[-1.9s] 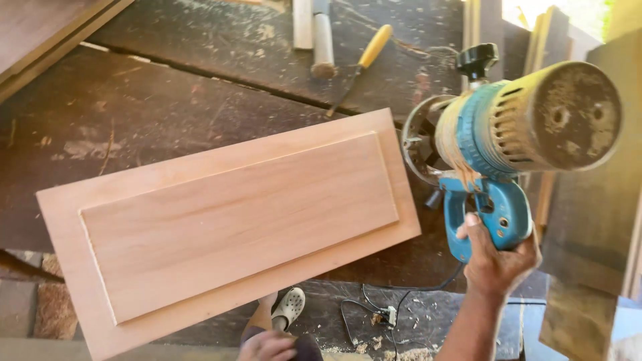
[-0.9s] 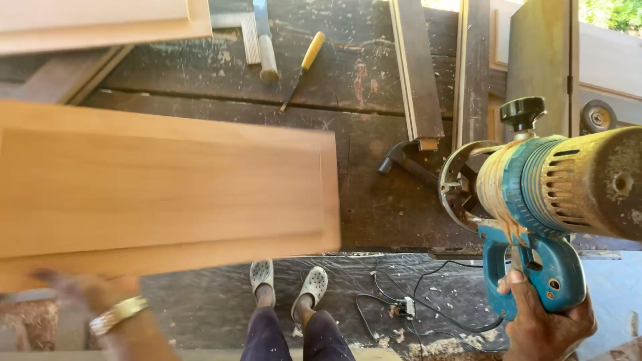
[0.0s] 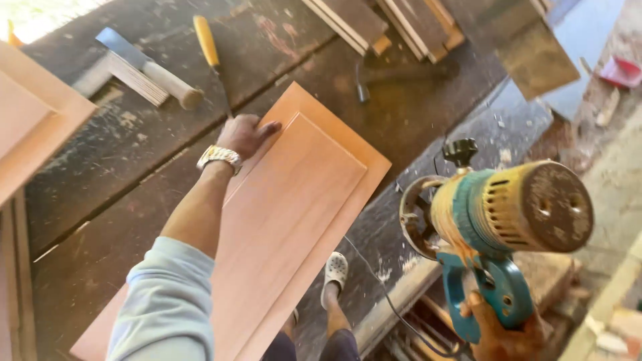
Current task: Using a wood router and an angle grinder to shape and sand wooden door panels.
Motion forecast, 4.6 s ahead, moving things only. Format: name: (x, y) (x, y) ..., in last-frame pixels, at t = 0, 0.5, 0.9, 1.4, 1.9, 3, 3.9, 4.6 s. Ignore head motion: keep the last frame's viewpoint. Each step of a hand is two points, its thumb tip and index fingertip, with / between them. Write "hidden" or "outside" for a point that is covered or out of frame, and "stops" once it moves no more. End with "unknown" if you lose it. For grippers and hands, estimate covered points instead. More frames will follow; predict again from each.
teal wood router: (487, 226) (408, 203) (411, 197) (403, 189) (405, 188) (394, 190) (373, 226) (322, 264)
light wooden raised door panel: (256, 236) (224, 254) stops
left hand: (279, 126)/(254, 135) (311, 212)/(303, 180) (357, 203)/(356, 166) (356, 191)/(360, 183) (349, 188)/(360, 180) (351, 189)/(353, 184) (331, 220)/(331, 215) (288, 254)/(292, 245)
right hand: (474, 300)/(489, 278) (402, 268)/(417, 260) (392, 253)/(402, 250) (383, 244)/(400, 235) (383, 241)/(395, 237) (368, 245)/(380, 239) (347, 284)/(355, 283) (299, 323)/(309, 317)

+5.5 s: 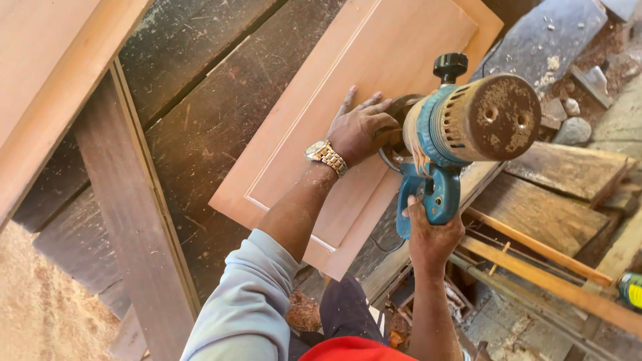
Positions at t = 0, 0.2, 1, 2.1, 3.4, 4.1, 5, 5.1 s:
teal wood router: (446, 135) (430, 151) (393, 197) (367, 215) (363, 222) (383, 214) (418, 170) (426, 163)
left hand: (390, 139)/(393, 130) (374, 151)/(377, 143) (340, 188)/(345, 179) (318, 207)/(324, 199) (318, 209)/(323, 200) (327, 203)/(334, 196) (358, 170)/(365, 163) (366, 162)/(371, 158)
right hand: (414, 198)/(425, 192) (396, 215)/(406, 208) (361, 256)/(369, 252) (338, 274)/(350, 264) (336, 278)/(346, 272) (350, 272)/(364, 259) (387, 233)/(408, 217) (395, 226)/(416, 210)

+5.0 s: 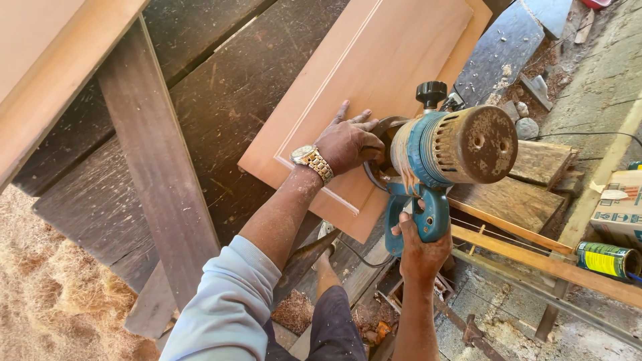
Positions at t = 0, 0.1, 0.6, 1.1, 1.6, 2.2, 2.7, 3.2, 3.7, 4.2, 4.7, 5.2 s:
teal wood router: (433, 155) (440, 149) (472, 111) (504, 86) (537, 51) (583, 16) outside outside outside outside outside outside
left hand: (374, 158)/(380, 152) (382, 151)/(386, 148) (410, 118)/(416, 115) (444, 95)/(448, 90) (475, 67)/(478, 66) (517, 38)/(520, 35) (531, 11)/(535, 9) outside outside outside outside outside
right hand: (405, 215)/(424, 200) (412, 209)/(431, 193) (446, 170)/(461, 157) (478, 144)/(493, 133) (513, 111)/(527, 100) (555, 78)/(568, 68) (573, 49)/(584, 39) (587, 14)/(600, 3) outside outside outside outside

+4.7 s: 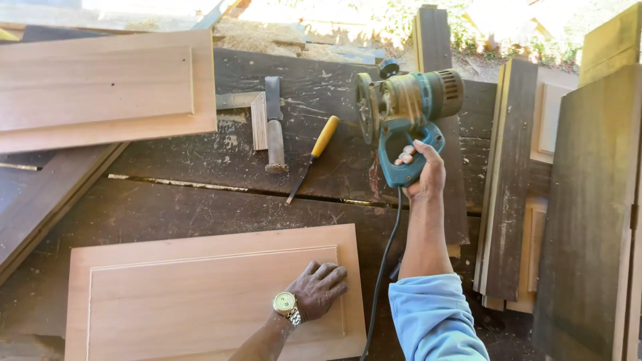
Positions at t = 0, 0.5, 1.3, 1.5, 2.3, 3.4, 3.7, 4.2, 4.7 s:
teal wood router: (406, 108) (414, 124) (353, 134) stops
teal angle grinder with sanding disc: outside outside (581, 251) (576, 246) hidden outside outside outside outside
left hand: (334, 295)/(341, 286) (338, 294)/(348, 286) (285, 348)/(271, 328) outside outside outside outside outside outside
right hand: (420, 141)/(419, 141) (423, 163)/(431, 163) (551, 257)/(579, 250) (550, 258)/(567, 246) unknown

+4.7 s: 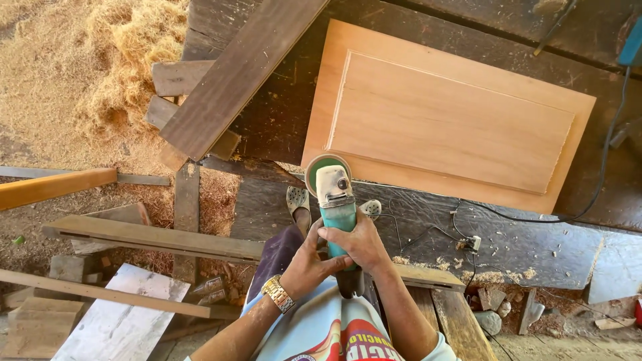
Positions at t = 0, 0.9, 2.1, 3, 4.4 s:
teal angle grinder with sanding disc: (338, 213) (340, 209) (442, 218) (490, 234) (455, 221)
left hand: (349, 262)/(332, 214) (350, 259)/(335, 212) (447, 265)/(431, 217) (498, 283)/(479, 235) (459, 269)/(447, 231)
right hand: (326, 230)/(331, 212) (326, 228)/(330, 211) (431, 229)/(427, 219) (479, 243)/(471, 235) (445, 231)/(441, 221)

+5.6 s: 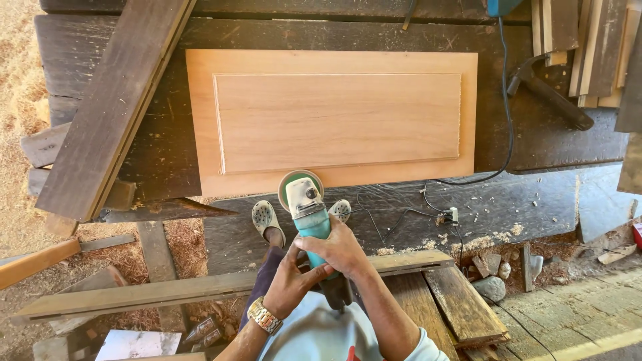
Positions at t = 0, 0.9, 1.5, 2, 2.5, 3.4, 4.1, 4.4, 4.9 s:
light wooden raised door panel: (336, 120) (336, 120) (336, 120) (336, 120) (341, 117) (288, 211) (290, 131) (289, 152) (289, 152)
teal angle grinder with sanding disc: (313, 223) (462, 224) (511, 227) (503, 237) (421, 230) (429, 280) (422, 277) (360, 297) (298, 307)
left hand: (331, 268)/(321, 242) (472, 269)/(458, 234) (512, 267)/(495, 228) (278, 201)/(264, 200) (210, 207)/(206, 204) (192, 297)/(214, 298) (317, 257)/(320, 252) (338, 322)/(339, 296) (318, 351)/(307, 304)
right hand: (302, 240)/(307, 229) (452, 237)/(449, 227) (500, 237)/(494, 230) (491, 242)/(484, 238) (411, 243)/(411, 232) (414, 294)/(413, 282) (413, 298)/(412, 284) (355, 321)/(356, 299) (291, 332)/(296, 302)

